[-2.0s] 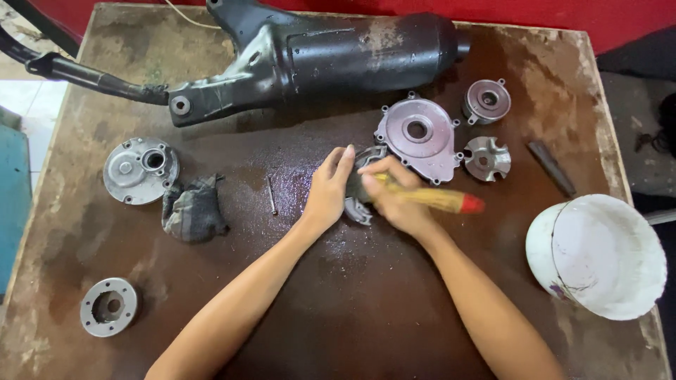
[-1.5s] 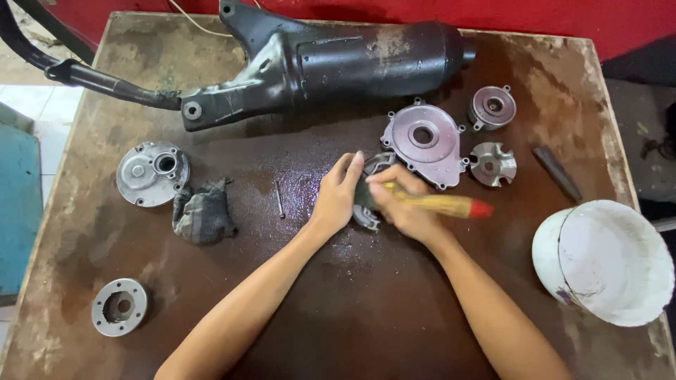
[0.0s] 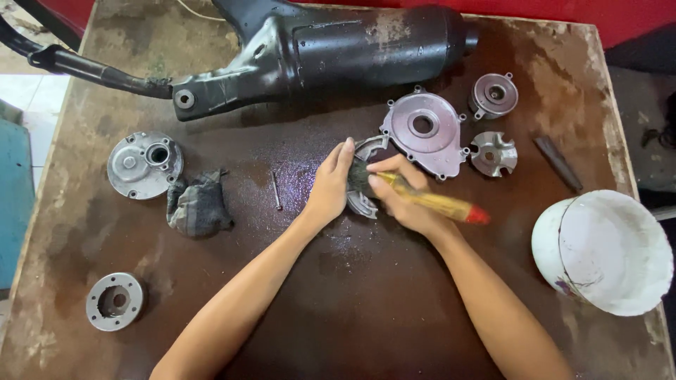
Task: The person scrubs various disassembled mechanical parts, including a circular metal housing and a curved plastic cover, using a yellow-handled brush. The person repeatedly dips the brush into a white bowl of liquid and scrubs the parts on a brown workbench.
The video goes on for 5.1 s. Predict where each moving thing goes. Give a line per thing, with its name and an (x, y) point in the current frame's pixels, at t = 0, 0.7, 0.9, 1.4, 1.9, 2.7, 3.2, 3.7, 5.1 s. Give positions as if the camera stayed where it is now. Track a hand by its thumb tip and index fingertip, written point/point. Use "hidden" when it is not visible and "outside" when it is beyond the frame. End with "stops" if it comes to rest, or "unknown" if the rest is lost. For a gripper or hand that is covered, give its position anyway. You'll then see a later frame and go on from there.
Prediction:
yellow-handled brush with red tip: (417, 194) (420, 197) (426, 183) (425, 185) (424, 185) (414, 195) (416, 197) (422, 194) (416, 203)
right hand: (385, 167)/(385, 161) (381, 170)/(379, 163) (383, 167)/(381, 161) (382, 169)/(380, 163) (380, 172)/(379, 167) (376, 172)/(376, 165) (374, 177)/(374, 169) (379, 173)/(378, 167) (380, 174)/(378, 168)

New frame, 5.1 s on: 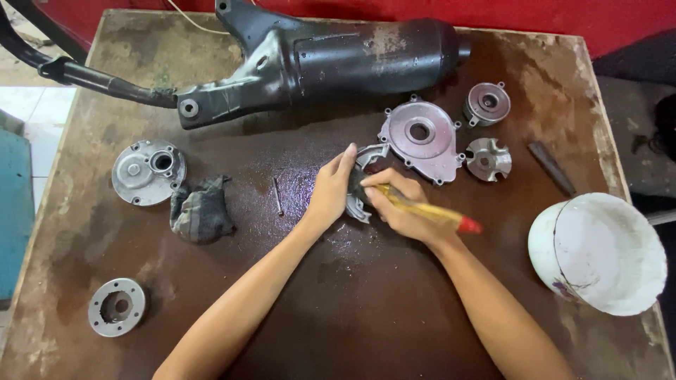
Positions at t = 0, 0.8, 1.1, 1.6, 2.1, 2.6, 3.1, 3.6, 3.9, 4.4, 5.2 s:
yellow-handled brush with red tip: (412, 205) (416, 202) (415, 202) (417, 200) (362, 189) (157, 210) (142, 232) (325, 252) (637, 263) (654, 243) (392, 215)
curved metal brake shoe: (355, 184) (354, 183) (354, 182) (360, 180) (283, 172) (73, 231) (68, 242) stops
round metal housing with ring of holes: (116, 307) (116, 307) (116, 307) (116, 307) (116, 307) (116, 307) (116, 307) (132, 302) (282, 247) (456, 206) (360, 161)
left hand: (354, 149)/(363, 155) (349, 148)/(361, 155) (350, 148)/(360, 154) (352, 147)/(358, 151) (266, 163)/(269, 140) (37, 213)/(45, 209) (137, 297)/(87, 267) (152, 301)/(122, 266) (269, 215)/(306, 211) (445, 172)/(478, 184) (344, 136)/(370, 124)
right hand: (377, 178)/(375, 172) (373, 182)/(369, 176) (373, 180)/(369, 172) (377, 175)/(371, 168) (313, 173)/(308, 162) (101, 214)/(94, 211) (98, 236)/(92, 228) (271, 228)/(265, 218) (555, 217)/(550, 206) (608, 228)/(603, 227) (364, 173)/(359, 166)

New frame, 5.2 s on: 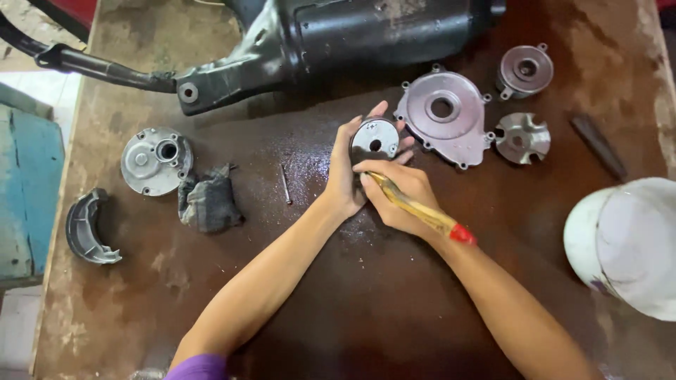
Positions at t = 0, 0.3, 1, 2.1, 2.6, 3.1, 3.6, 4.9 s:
yellow-handled brush with red tip: (410, 206) (432, 175) (430, 186) (445, 171) (445, 165) (435, 175) (433, 178) (435, 171)
right hand: (378, 159)/(372, 152) (385, 150)/(376, 144) (389, 160)/(381, 153) (396, 152)/(388, 145) (394, 150)/(383, 142) (385, 156)/(377, 150) (380, 165)/(375, 159) (384, 158)/(377, 153)

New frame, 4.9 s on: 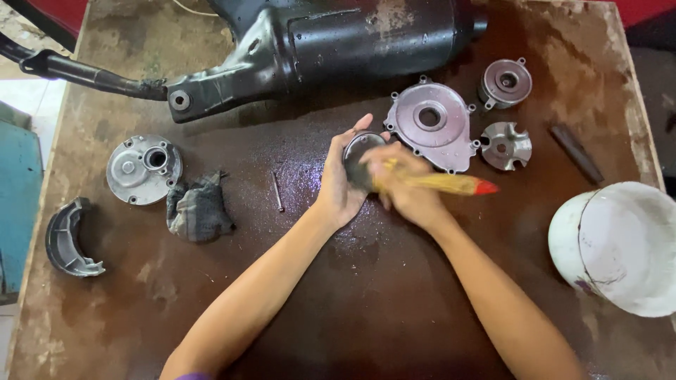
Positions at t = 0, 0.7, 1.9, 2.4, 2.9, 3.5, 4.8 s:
yellow-handled brush with red tip: (423, 180) (417, 193) (418, 195) (424, 199) (417, 198) (425, 190) (420, 195)
left hand: (350, 131)/(371, 117) (347, 132)/(372, 117) (336, 130)/(358, 124) (313, 132)/(353, 128) (335, 132)/(362, 134) (344, 127)/(365, 108) (332, 129)/(365, 126)
right hand: (373, 168)/(366, 163) (374, 171)/(368, 167) (379, 167)/(375, 163) (388, 167)/(385, 159) (384, 166)/(385, 157) (388, 160)/(388, 149) (382, 167)/(382, 160)

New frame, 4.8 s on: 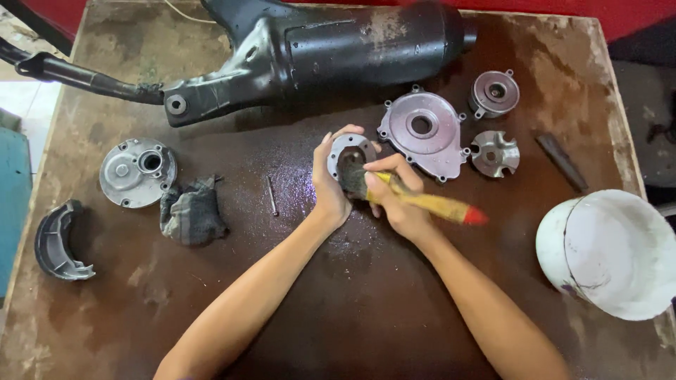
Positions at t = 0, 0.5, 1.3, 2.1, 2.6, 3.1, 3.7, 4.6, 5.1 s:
yellow-handled brush with red tip: (412, 198) (412, 198) (417, 188) (419, 187) (417, 191) (419, 199) (424, 187) (413, 199) (417, 195)

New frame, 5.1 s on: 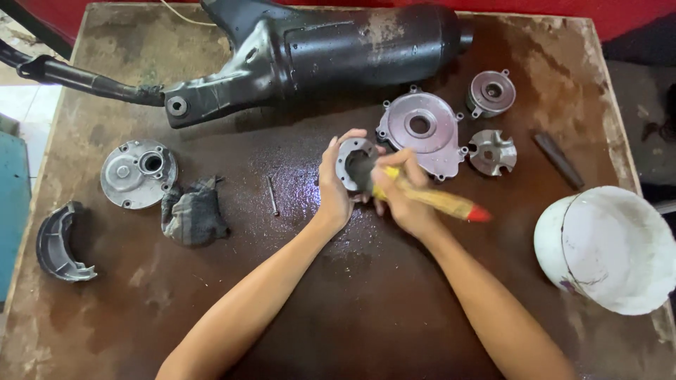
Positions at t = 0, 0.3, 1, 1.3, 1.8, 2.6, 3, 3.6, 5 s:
yellow-handled brush with red tip: (417, 193) (416, 196) (411, 202) (414, 204) (410, 205) (414, 194) (429, 175) (422, 195) (412, 199)
right hand: (382, 166)/(387, 160) (376, 172)/(382, 165) (374, 176)/(379, 169) (373, 178)/(381, 171) (371, 180)/(378, 172) (376, 171)/(382, 167) (386, 162)/(390, 157) (383, 170)/(387, 162) (370, 178)/(375, 170)

